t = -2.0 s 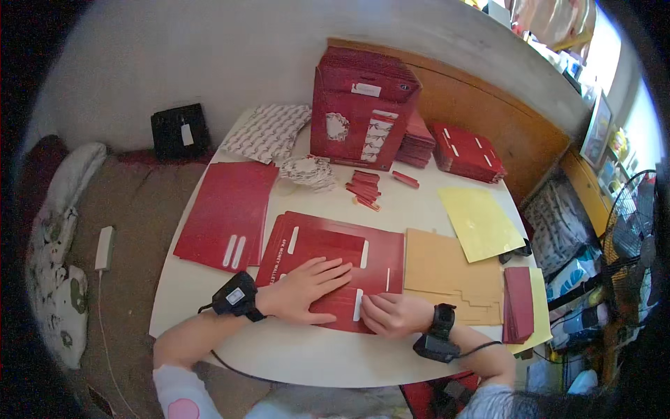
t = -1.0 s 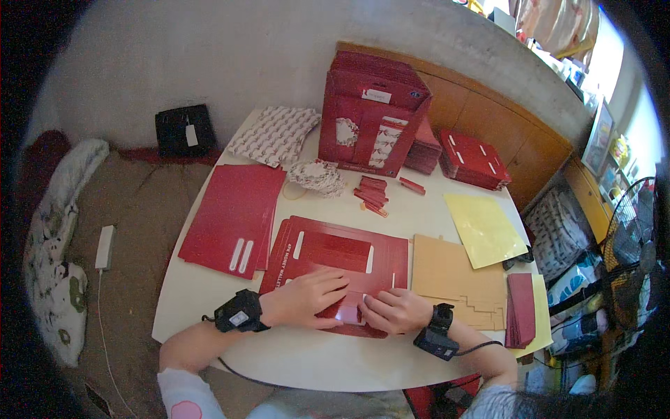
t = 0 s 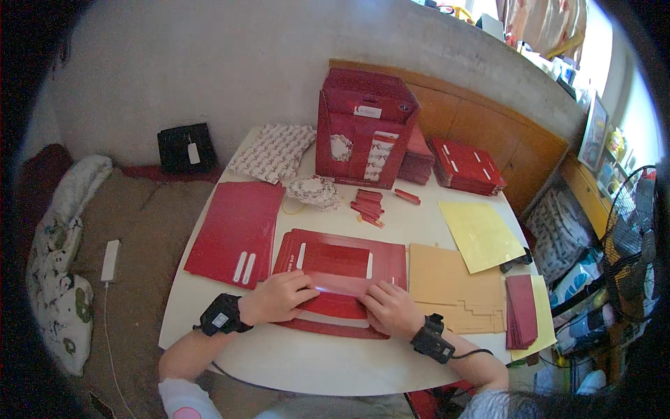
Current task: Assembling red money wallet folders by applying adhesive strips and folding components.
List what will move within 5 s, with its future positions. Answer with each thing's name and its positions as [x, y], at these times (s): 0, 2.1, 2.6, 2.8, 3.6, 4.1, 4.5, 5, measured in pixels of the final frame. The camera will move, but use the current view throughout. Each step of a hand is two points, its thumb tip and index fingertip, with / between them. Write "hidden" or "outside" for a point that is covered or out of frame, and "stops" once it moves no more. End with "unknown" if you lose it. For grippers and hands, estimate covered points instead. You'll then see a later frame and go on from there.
left hand: [297, 307]/[317, 292] [302, 304]/[299, 300] [297, 300]/[299, 294] [311, 298]/[315, 274] [307, 330]/[316, 315] [311, 324]/[318, 312] [313, 319]/[318, 310] [318, 303]/[308, 280]
right hand: [371, 308]/[363, 298] [379, 307]/[361, 296] [377, 309]/[365, 294] [365, 295]/[361, 271] [364, 326]/[355, 312] [362, 322]/[353, 311] [361, 318]/[354, 308] [356, 303]/[361, 283]

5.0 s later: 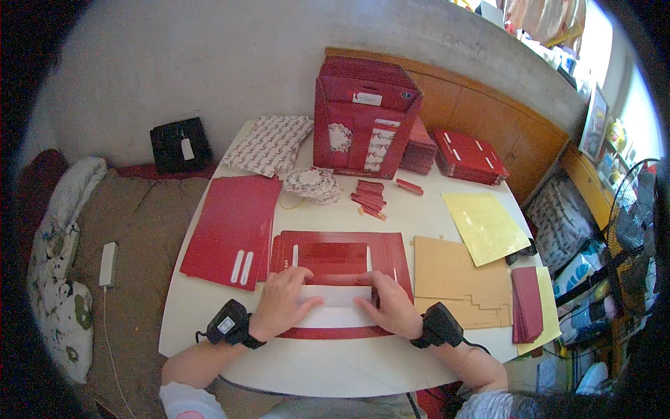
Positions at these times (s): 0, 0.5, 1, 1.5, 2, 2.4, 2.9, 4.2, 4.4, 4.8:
left hand: [320, 301]/[309, 278] [320, 317]/[328, 305] [321, 323]/[334, 308] [304, 317]/[310, 308] [294, 312]/[296, 308] [297, 311]/[293, 308] [312, 309]/[314, 297] [314, 329]/[315, 319] stops
right hand: [360, 300]/[364, 279] [363, 305]/[349, 287] [363, 318]/[345, 304] [389, 313]/[371, 305] [388, 314]/[373, 304] [391, 313]/[371, 304] [367, 309]/[358, 296] [363, 325]/[357, 312] stops

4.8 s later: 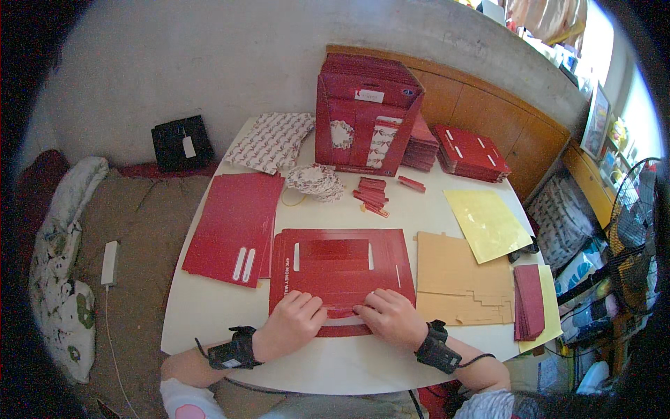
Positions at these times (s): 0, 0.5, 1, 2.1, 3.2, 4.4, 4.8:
left hand: [315, 323]/[319, 313] [324, 304]/[318, 299] [320, 310]/[330, 299] [326, 331]/[329, 314] [298, 322]/[300, 317] [328, 301]/[325, 295] [326, 273]/[321, 273]
right hand: [366, 320]/[359, 308] [363, 303]/[365, 294] [363, 302]/[363, 293] [361, 328]/[346, 314] [394, 313]/[372, 310] [384, 317]/[372, 307] [379, 317]/[366, 305]

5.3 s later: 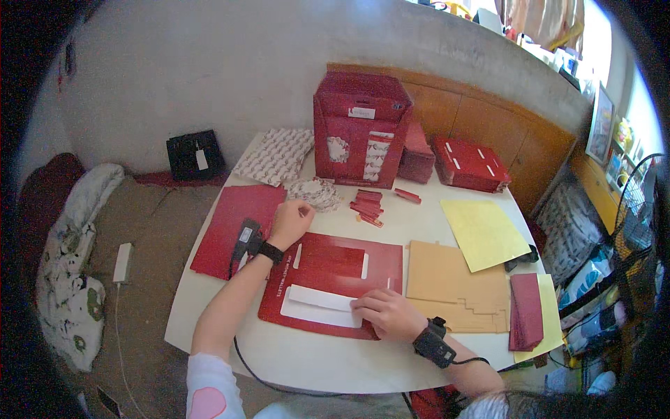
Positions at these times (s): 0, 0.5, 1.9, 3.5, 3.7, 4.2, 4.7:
left hand: [313, 209]/[308, 211] [306, 211]/[300, 213] [335, 326]/[343, 266] [342, 318]/[340, 270] stops
right hand: [371, 321]/[357, 309] [370, 321]/[356, 308] [368, 329]/[347, 320] [412, 261]/[410, 249] [414, 254]/[410, 246] [399, 288]/[394, 263] [398, 297]/[398, 265]

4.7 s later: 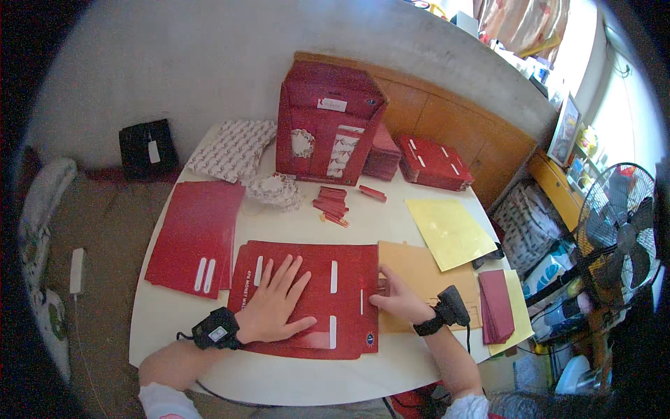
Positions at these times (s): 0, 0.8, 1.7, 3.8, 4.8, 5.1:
small red cardboard cutout tab: hidden hidden [373, 300] [394, 295] [390, 255] [366, 223]
right hand: [368, 300]/[365, 267] [369, 300]/[366, 268] [368, 297]/[362, 278] [381, 307]/[380, 302] [394, 259]/[395, 256] [368, 225]/[371, 221]

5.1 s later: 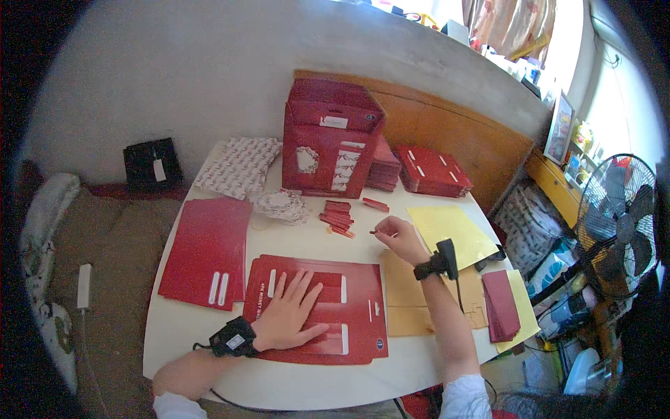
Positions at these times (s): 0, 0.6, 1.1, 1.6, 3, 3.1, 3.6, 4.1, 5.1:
small red cardboard cutout tab: [374, 233] [366, 228] [365, 227] [339, 202] stops
right hand: [375, 234]/[378, 230] [372, 235]/[373, 232] [365, 238]/[366, 233] [336, 221]/[343, 201] [343, 214]/[342, 207] [342, 215]/[341, 208] [341, 215]/[341, 207] [343, 211]/[343, 203] [344, 209]/[345, 204]

